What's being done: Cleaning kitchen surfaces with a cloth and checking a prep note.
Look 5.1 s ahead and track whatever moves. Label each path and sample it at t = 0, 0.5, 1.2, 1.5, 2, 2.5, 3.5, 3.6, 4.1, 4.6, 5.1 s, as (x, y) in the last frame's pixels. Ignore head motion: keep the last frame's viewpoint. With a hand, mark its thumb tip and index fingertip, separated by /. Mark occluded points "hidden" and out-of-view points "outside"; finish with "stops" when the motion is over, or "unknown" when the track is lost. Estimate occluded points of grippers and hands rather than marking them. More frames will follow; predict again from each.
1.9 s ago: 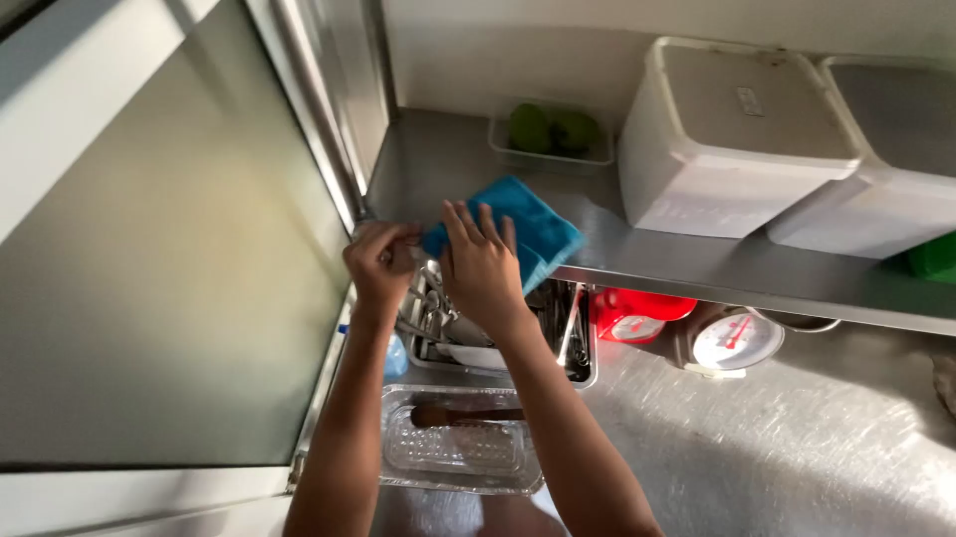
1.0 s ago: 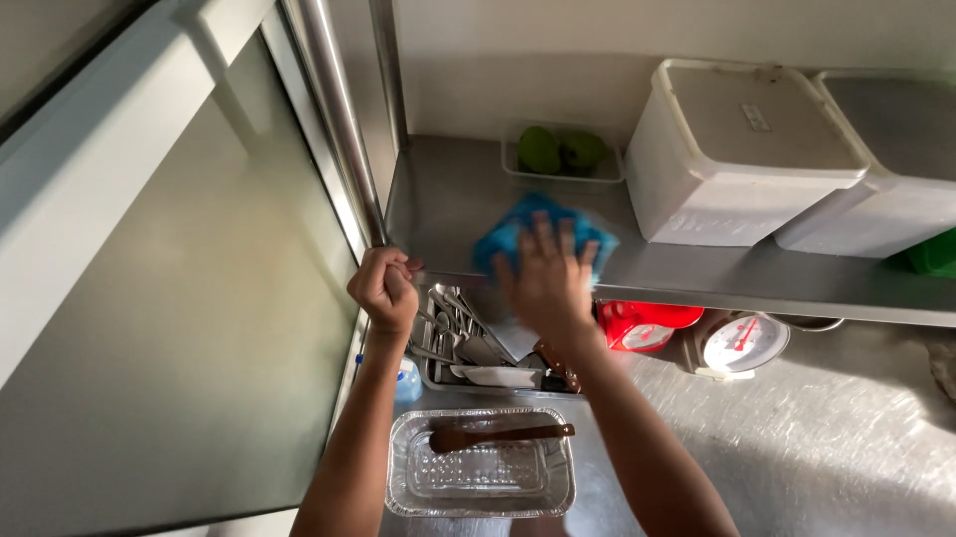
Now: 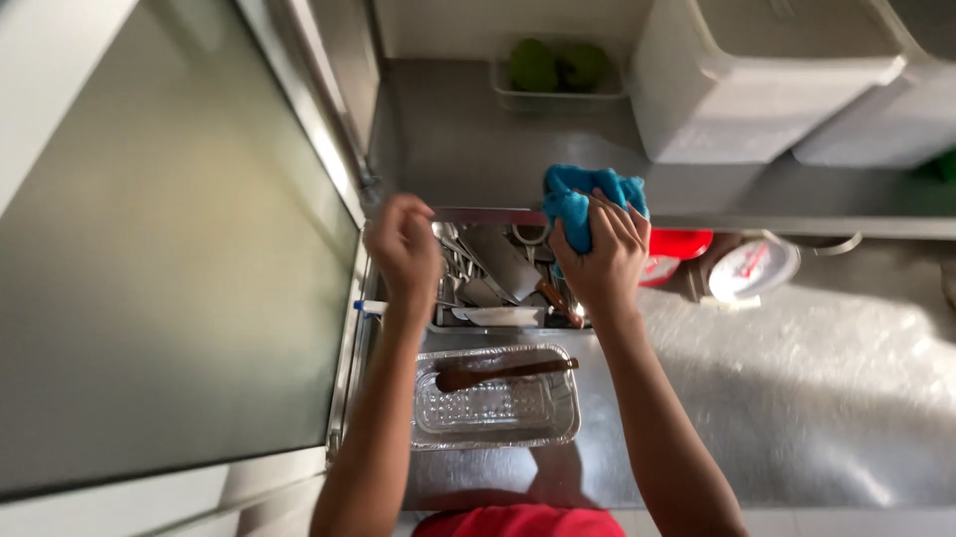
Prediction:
blue cleaning cloth: (592, 201) (698, 326) outside outside outside outside hidden hidden hidden hidden hidden
left hand: (409, 212)/(429, 215) (626, 317)/(653, 321) outside outside outside outside outside unknown
right hand: (561, 223)/(582, 200) (673, 339)/(705, 320) outside outside outside outside unknown

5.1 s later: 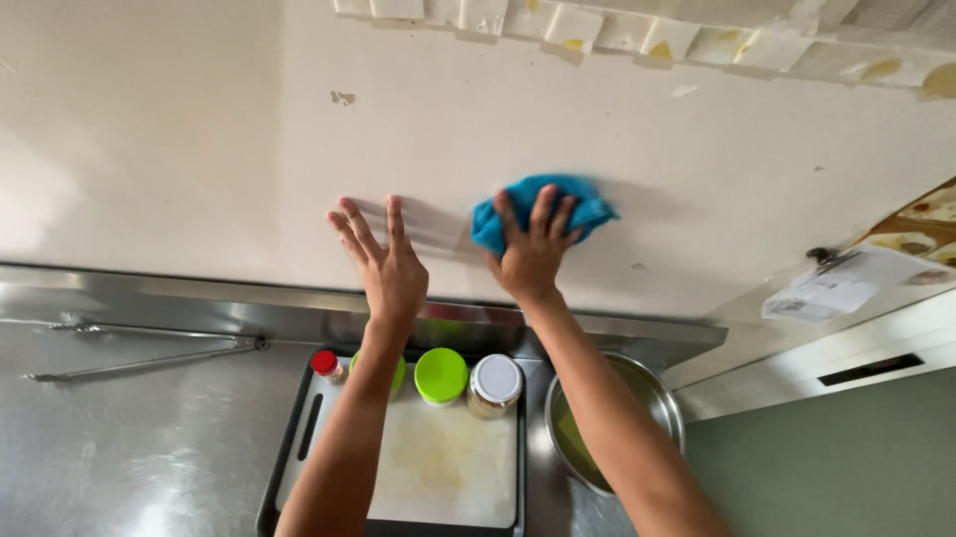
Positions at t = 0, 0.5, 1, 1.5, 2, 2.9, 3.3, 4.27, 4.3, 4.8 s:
blue cleaning cloth: (541, 213) (515, 217) (617, 194) (674, 218) (689, 232) (640, 252) (616, 249) (402, 200) (370, 198) (443, 217)
left hand: (396, 244)/(392, 196) (401, 253)/(397, 201) (503, 235)/(431, 219) (500, 228)/(426, 217) (508, 240)/(451, 227) (483, 293)/(453, 245) (380, 276)/(365, 244) (220, 265)/(206, 242) (219, 263)/(203, 239) (188, 250)/(166, 217)
right hand: (482, 237)/(500, 195) (468, 247)/(472, 204) (548, 226)/(582, 173) (621, 241)/(655, 196) (629, 245)/(693, 204) (591, 281)/(632, 231) (555, 249)/(640, 226) (350, 210)/(382, 174) (328, 209)/(354, 169) (415, 230)/(428, 190)

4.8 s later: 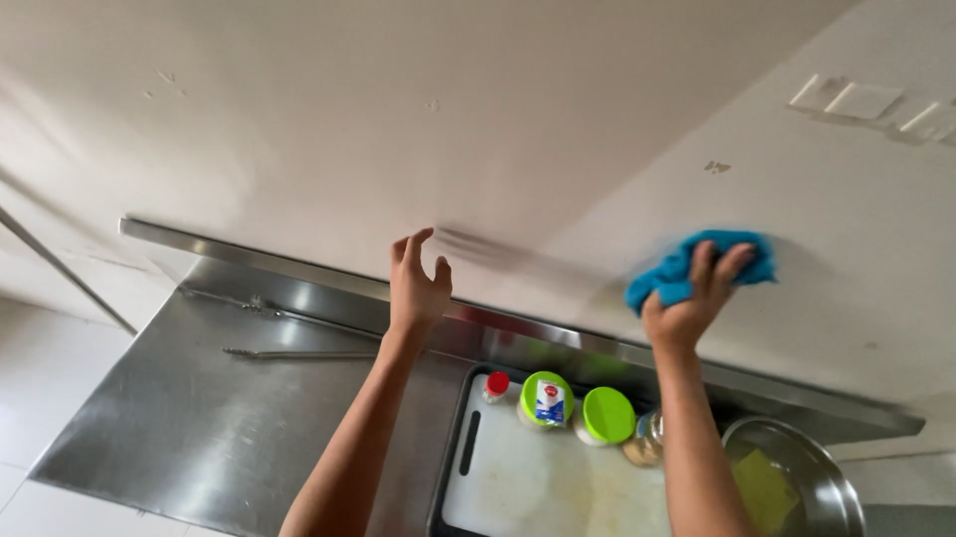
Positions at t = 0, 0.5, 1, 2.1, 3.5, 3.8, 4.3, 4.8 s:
blue cleaning cloth: (702, 268) (449, 220) (407, 192) (517, 228) (338, 182) (346, 178) (425, 195) (462, 235)
left hand: (443, 263)/(431, 231) (351, 211)/(345, 186) (333, 203)/(327, 201) (413, 234)/(395, 216) (191, 210)/(178, 182) (172, 201)/(169, 185) (232, 205)/(236, 190) (287, 229)/(288, 208)
right hand: (662, 275)/(693, 242) (430, 245)/(433, 195) (380, 210)/(382, 176) (485, 249)/(500, 203) (310, 207)/(336, 155) (327, 183)/(348, 152) (400, 209)/(389, 168) (441, 264)/(421, 218)

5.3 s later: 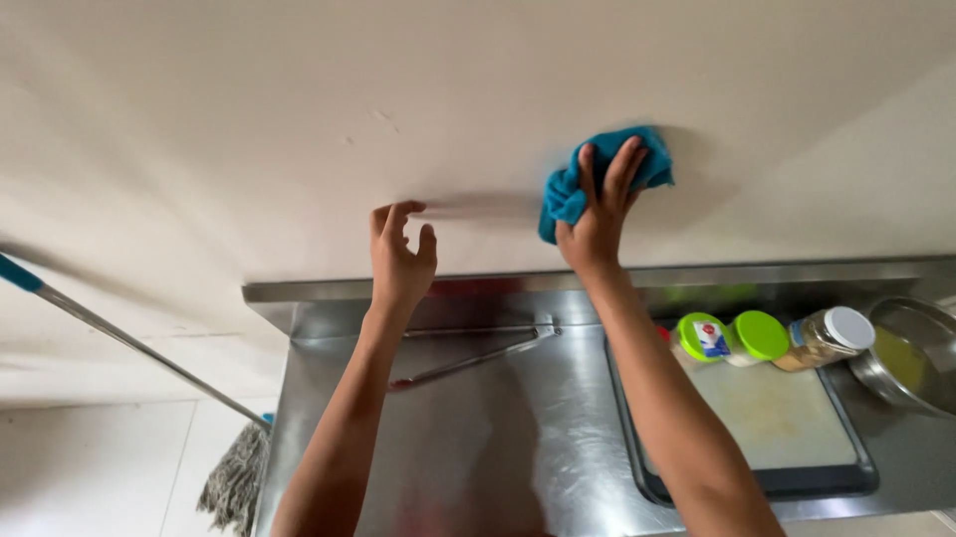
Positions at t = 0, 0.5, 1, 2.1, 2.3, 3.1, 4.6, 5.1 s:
blue cleaning cloth: (605, 176) (344, 165) (286, 166) (334, 401) (338, 436) outside (147, 176) (42, 194)
left hand: (427, 226)/(422, 204) (214, 251)/(199, 228) (201, 240)/(178, 209) (266, 397)/(265, 385) (251, 436)/(255, 433) outside outside outside
right hand: (564, 200)/(588, 147) (319, 194)/(287, 153) (268, 195)/(242, 153) (378, 375)/(378, 368) (388, 393)/(380, 384) outside (138, 177)/(162, 168) (63, 215)/(35, 191)

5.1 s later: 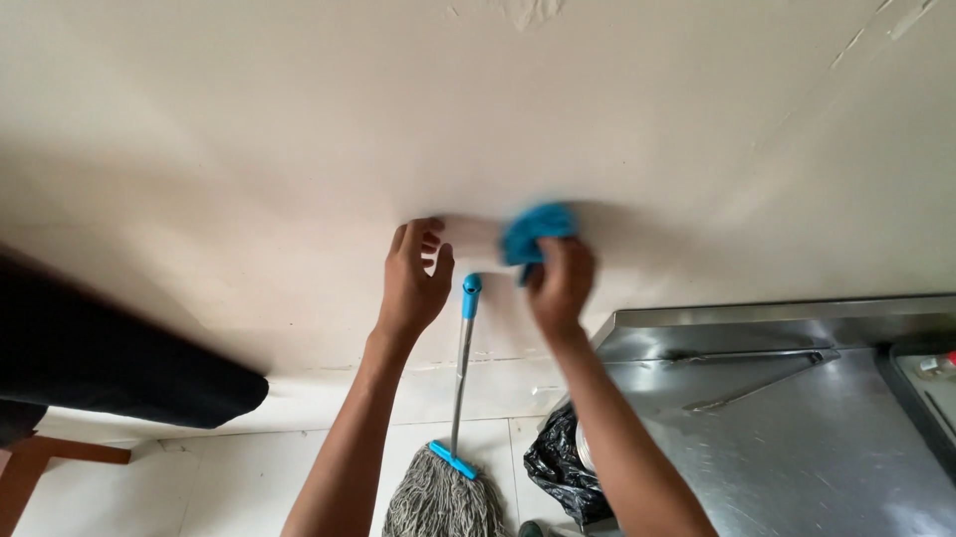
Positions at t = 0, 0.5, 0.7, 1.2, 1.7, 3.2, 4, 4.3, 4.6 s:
blue cleaning cloth: (538, 236) (541, 217) (668, 189) (639, 211) (539, 201) (343, 247) (439, 241) (530, 239) (573, 236)
left hand: (450, 247)/(443, 225) (460, 244)/(457, 230) (470, 248)/(462, 235) (487, 262)/(477, 243) (372, 273)/(346, 242) (279, 252)/(211, 207) (371, 248)/(322, 224) (449, 246)/(413, 218) (507, 260)/(504, 241)
right hand: (542, 255)/(546, 234) (526, 236)/(515, 223) (661, 221)/(671, 198) (628, 226)/(638, 221) (523, 213)/(536, 209) (342, 266)/(335, 252) (444, 258)/(439, 240) (529, 257)/(532, 237) (568, 245)/(574, 240)

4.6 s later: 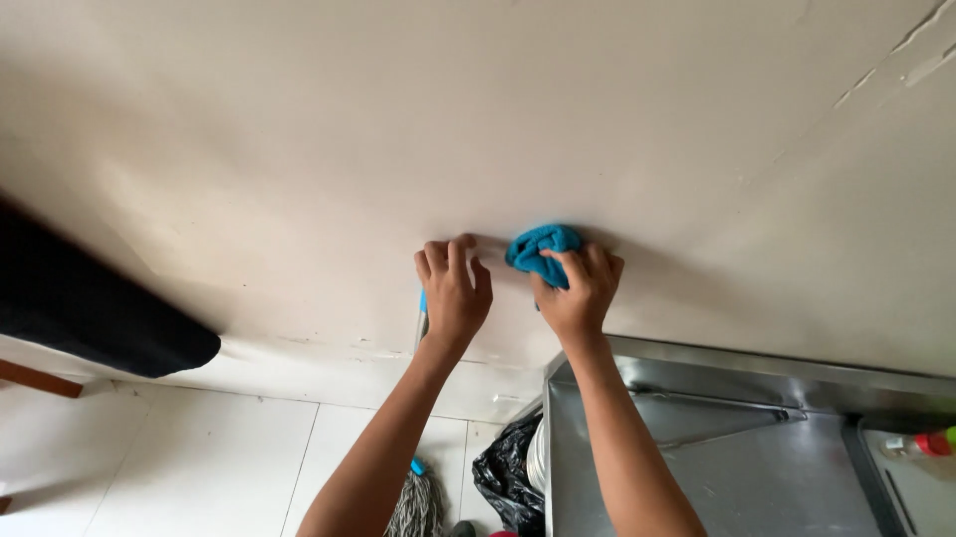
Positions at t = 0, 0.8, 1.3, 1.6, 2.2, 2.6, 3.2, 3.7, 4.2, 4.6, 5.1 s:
blue cleaning cloth: (544, 252) (423, 229) (201, 352) (254, 391) outside outside outside outside outside outside outside
left hand: (473, 265)/(473, 245) (307, 283)/(309, 273) (195, 328)/(209, 310) (243, 359)/(258, 341) outside outside outside outside outside outside outside
right hand: (538, 260)/(544, 256) (417, 227)/(426, 220) (208, 352)/(217, 332) (294, 385)/(308, 356) outside outside outside outside outside outside outside

